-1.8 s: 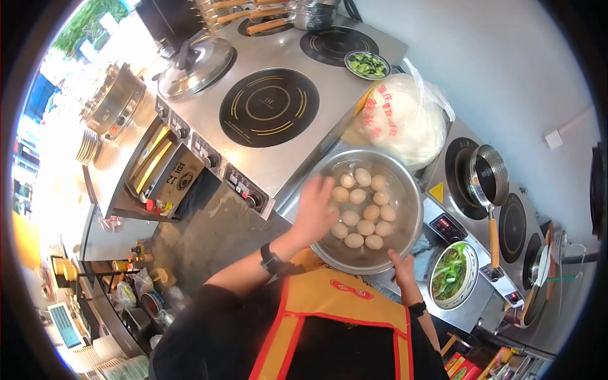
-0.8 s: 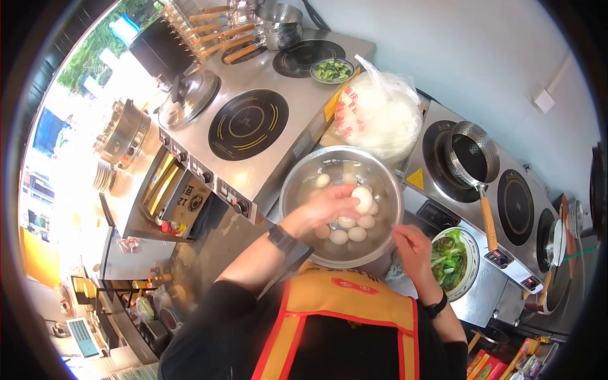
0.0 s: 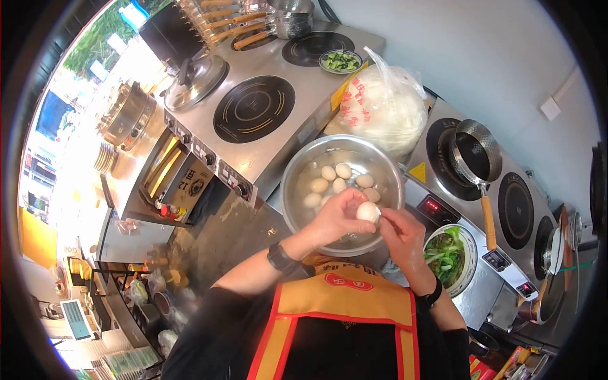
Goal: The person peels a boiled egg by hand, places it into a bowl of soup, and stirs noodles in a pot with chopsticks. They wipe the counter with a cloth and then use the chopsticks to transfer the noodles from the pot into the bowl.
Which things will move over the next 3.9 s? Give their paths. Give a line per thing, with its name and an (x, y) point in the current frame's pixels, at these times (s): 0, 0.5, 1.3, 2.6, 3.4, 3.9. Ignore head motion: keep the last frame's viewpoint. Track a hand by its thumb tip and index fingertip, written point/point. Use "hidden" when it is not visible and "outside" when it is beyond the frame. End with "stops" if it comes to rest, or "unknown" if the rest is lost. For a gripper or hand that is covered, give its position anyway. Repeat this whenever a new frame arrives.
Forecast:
boiled egg: (368, 213) (369, 217) (356, 218) (352, 214) stops
left hand: (371, 228)/(367, 203) (375, 230)/(368, 207) (353, 221)/(363, 205) (352, 225)/(360, 202) stops
right hand: (383, 220)/(383, 210) (385, 223)/(383, 216) (374, 218)/(371, 209) (364, 215)/(362, 204) (363, 214)/(362, 206) (366, 209)/(362, 206)

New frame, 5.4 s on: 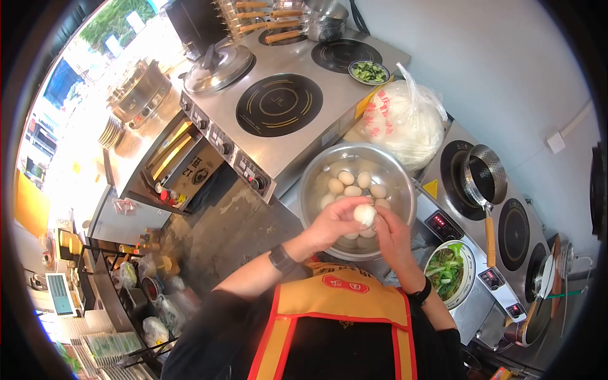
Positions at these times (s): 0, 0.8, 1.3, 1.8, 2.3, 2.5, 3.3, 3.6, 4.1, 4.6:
left hand: (363, 226)/(371, 200) (350, 200)/(365, 195) (371, 234)/(378, 200) (370, 234)/(377, 203) (366, 241)/(375, 204) (368, 243)/(378, 208) (365, 212)/(371, 202) (368, 212)/(367, 197) (368, 220)/(367, 193) (367, 228)/(367, 200)
right hand: (379, 218)/(373, 211) (388, 219)/(385, 212) (375, 226)/(373, 211) (386, 222)/(383, 210) (375, 226)/(371, 216) (376, 227)/(375, 216) (367, 225)/(367, 211) (372, 221)/(374, 204) (376, 221)/(380, 204) (384, 216)/(384, 210)

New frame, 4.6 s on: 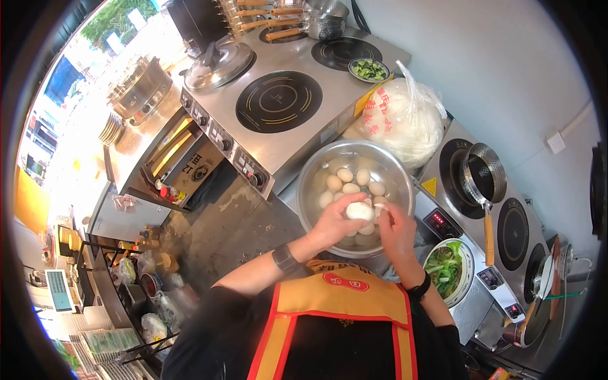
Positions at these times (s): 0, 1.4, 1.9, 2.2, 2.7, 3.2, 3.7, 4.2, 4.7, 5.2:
boiled egg: (359, 212) (344, 205) (369, 220) (371, 228) (432, 274) stops
left hand: (365, 224)/(365, 197) (346, 216)/(347, 184) (363, 227)/(374, 198) (342, 214)/(348, 192) (356, 220)/(365, 209) (387, 250)/(393, 243) (430, 334)/(430, 335) (468, 329)/(467, 327) (494, 316)/(492, 314) (499, 323)/(495, 320)
right hand: (382, 212)/(382, 206) (374, 216)/(379, 198) (362, 226)/(364, 208) (366, 233)/(369, 221) (423, 272)/(433, 266) (440, 296)/(453, 289) (441, 366)/(442, 364) (493, 336)/(494, 334) (510, 314)/(517, 313) (527, 316)/(536, 310)

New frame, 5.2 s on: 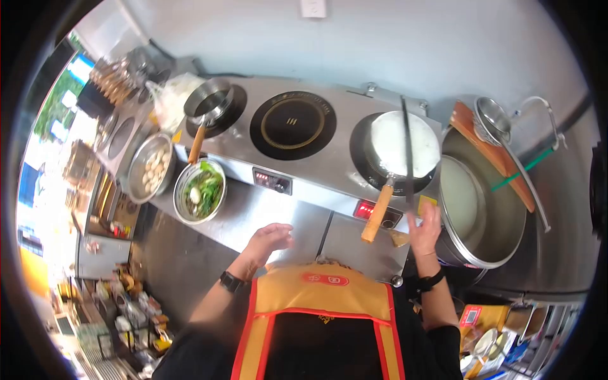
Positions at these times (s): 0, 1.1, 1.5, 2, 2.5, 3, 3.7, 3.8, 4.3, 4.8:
white patterned bowl of soup with greens: (200, 191) (202, 195) (221, 206) (281, 143) (312, 130) stops
pair of long black chopsticks: (408, 152) (410, 139) (417, 133) (464, 158) (452, 177) (450, 152) (432, 166) (425, 170) (432, 176) (421, 168)
left hand: (285, 230)/(290, 229) (206, 221)/(211, 213) (209, 242)/(215, 228) (255, 176)/(268, 168) (291, 156)/(302, 154) (326, 205)/(334, 206) (367, 221)/(368, 226) (374, 225)/(376, 228) (385, 230)/(388, 232) (330, 229)/(335, 228)
right hand: (409, 215)/(422, 199) (426, 132)/(426, 128) (424, 130)/(422, 126) (478, 146)/(477, 146) (466, 174)/(460, 176) (488, 174)/(477, 173) (445, 163)/(446, 161) (437, 171)/(437, 167) (444, 170)/(444, 167) (430, 167)/(430, 166)

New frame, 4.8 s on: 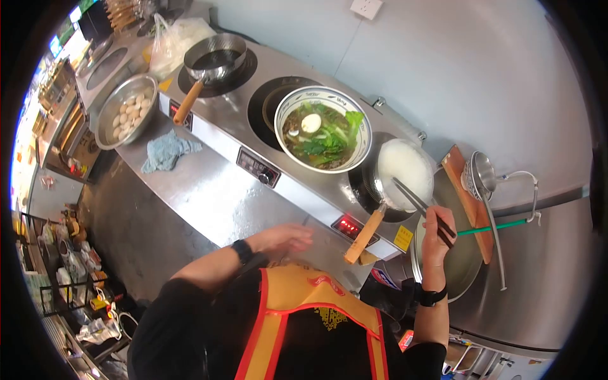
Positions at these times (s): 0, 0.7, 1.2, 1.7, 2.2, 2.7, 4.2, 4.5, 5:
pair of long black chopsticks: (425, 211) (442, 218) (442, 213) (446, 214) (437, 213) (428, 233) (420, 247) (420, 246) (421, 241)
left hand: (307, 235)/(310, 234) (244, 218)/(249, 218) (243, 216)/(250, 218) (243, 216)/(250, 218) (244, 214)/(251, 218) (310, 231)/(314, 230) (218, 198)/(205, 186) stops
right hand: (431, 212)/(430, 210) (460, 221)/(455, 221) (465, 236)/(457, 232) (463, 221)/(459, 220) (452, 219)/(450, 223) (437, 236)/(436, 235) (429, 279)/(432, 275) (432, 279)/(435, 276) (435, 274)/(434, 271)

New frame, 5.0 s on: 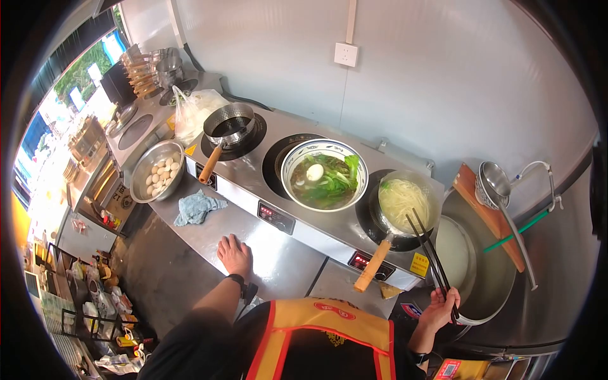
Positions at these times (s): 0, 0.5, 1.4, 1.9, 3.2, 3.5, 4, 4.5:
pair of long black chopsticks: (434, 261) (433, 261) (365, 207) (364, 233) (381, 248) (384, 245) (357, 247) (308, 249)
right hand: (453, 291)/(453, 289) (451, 291)/(452, 289) (373, 220)/(375, 214) (374, 259)/(376, 254) (390, 276)/(397, 271) (408, 273)/(410, 268) (406, 273)/(403, 269) (346, 246)/(346, 242)

